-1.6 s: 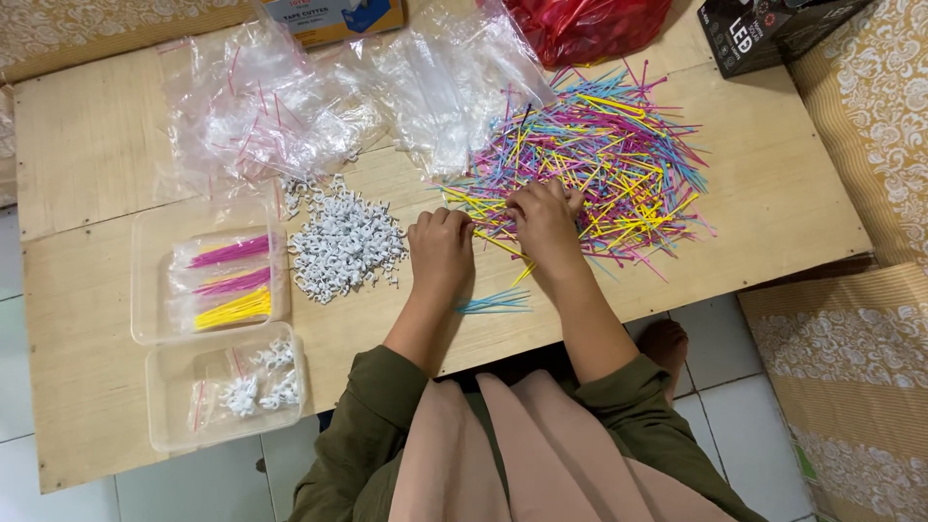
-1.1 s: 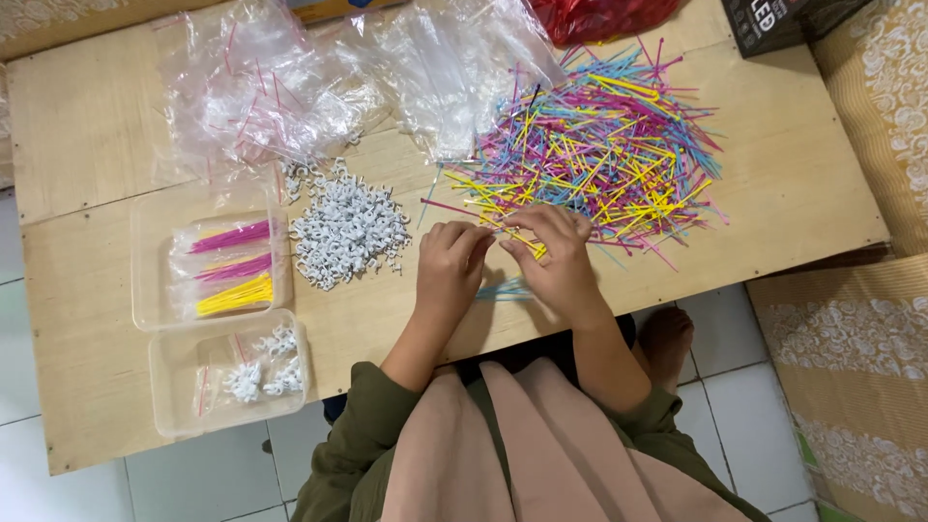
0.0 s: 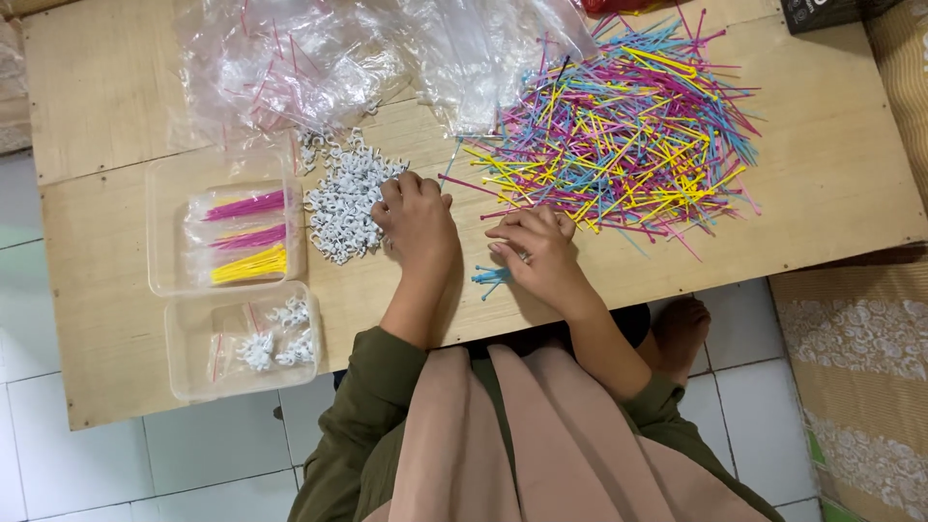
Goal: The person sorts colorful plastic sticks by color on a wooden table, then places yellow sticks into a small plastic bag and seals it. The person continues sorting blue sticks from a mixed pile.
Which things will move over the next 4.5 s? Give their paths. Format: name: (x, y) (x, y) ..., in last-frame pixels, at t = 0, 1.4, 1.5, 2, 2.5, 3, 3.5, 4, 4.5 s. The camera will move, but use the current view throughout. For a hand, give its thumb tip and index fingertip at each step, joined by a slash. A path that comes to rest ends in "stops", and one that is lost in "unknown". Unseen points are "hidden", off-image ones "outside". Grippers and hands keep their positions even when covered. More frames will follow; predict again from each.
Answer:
bundle of blue plastic sticks: (493, 277) (493, 277) (493, 277) (524, 278) (526, 275) (595, 269) stops
pink plastic stick: (470, 186) (456, 215) (465, 226) hidden hidden hidden hidden hidden hidden
single blue plastic stick: hidden hidden hidden hidden hidden hidden (611, 211) (567, 252) (522, 256)
left hand: (448, 198)/(435, 194) (449, 226)/(441, 233) (463, 236)/(455, 239) (521, 288)/(510, 259) (504, 288)/(482, 245) (544, 267)/(547, 249) (561, 235)/(574, 210) (549, 252)/(552, 245) (496, 257)/(496, 252)
right hand: (491, 248)/(486, 238) (484, 254)/(476, 236) (480, 255)/(475, 228) (550, 209)/(543, 197) (527, 257)/(509, 252) (589, 214)/(605, 195) (615, 218)/(620, 206) (586, 260)/(583, 253) (547, 251)/(541, 241)

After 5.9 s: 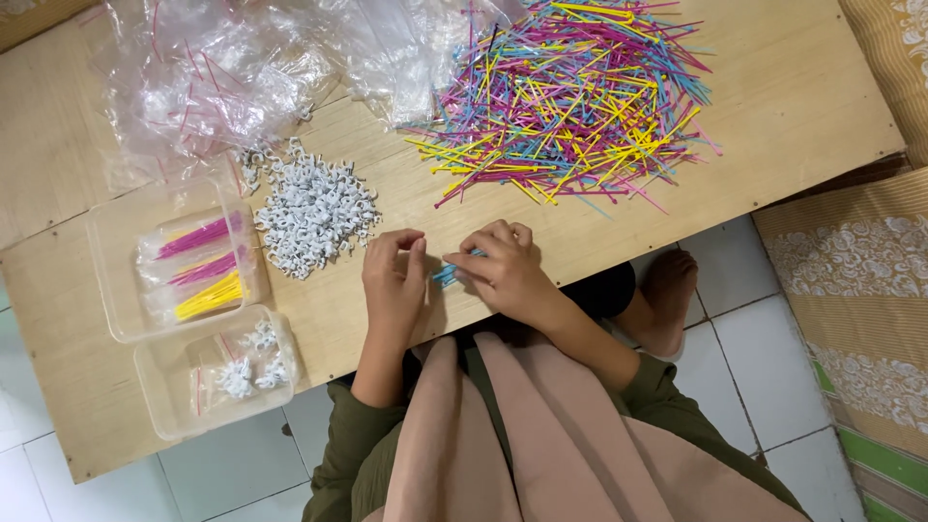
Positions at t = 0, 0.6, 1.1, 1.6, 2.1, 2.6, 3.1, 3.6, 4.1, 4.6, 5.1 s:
bundle of blue plastic sticks: (454, 270) (443, 265) (443, 265) (443, 265) (443, 265) (443, 265) (443, 265) (464, 256) (458, 260) (479, 255) (499, 256)
left hand: (421, 240)/(421, 238) (530, 200)/(527, 190) (546, 166)/(543, 171) (529, 157)/(518, 158) (529, 173)/(523, 171) (508, 169)/(514, 167) (466, 236)/(464, 232) (439, 292)/(425, 261) (449, 281)/(440, 257) (470, 261)/(459, 240) (651, 174)/(651, 156)
right hand: (451, 271)/(448, 260) (566, 178)/(565, 169) (562, 177)/(562, 170) (566, 172)/(564, 163) (564, 174)/(560, 166) (563, 171)/(561, 165) (511, 225)/(504, 222) (482, 263)/(476, 233) (475, 253)/(476, 247) (489, 243)/(487, 238) (670, 177)/(662, 174)

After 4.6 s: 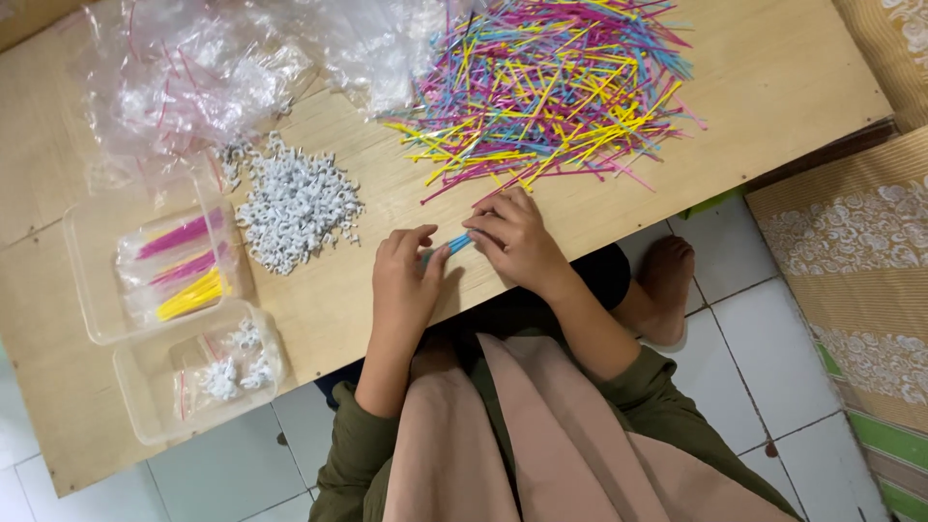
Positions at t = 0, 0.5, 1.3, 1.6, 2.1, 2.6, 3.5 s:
bundle of blue plastic sticks: (457, 244) (475, 242) stops
single blue plastic stick: hidden hidden (684, 48) (701, 43) (578, 106) (469, 161) (461, 167)
left hand: (448, 250)/(436, 229) (623, 150)/(621, 132) (653, 103)/(653, 85) (654, 96)/(658, 77) (493, 111)/(496, 94) (431, 172)/(432, 163) (443, 188)/(442, 182)
right hand: (467, 231)/(464, 226) (642, 153)/(634, 151) (694, 67)/(702, 64) (719, 58)/(724, 53) (573, 124)/(572, 124) (494, 158)/(492, 152) (486, 170)/(481, 170)

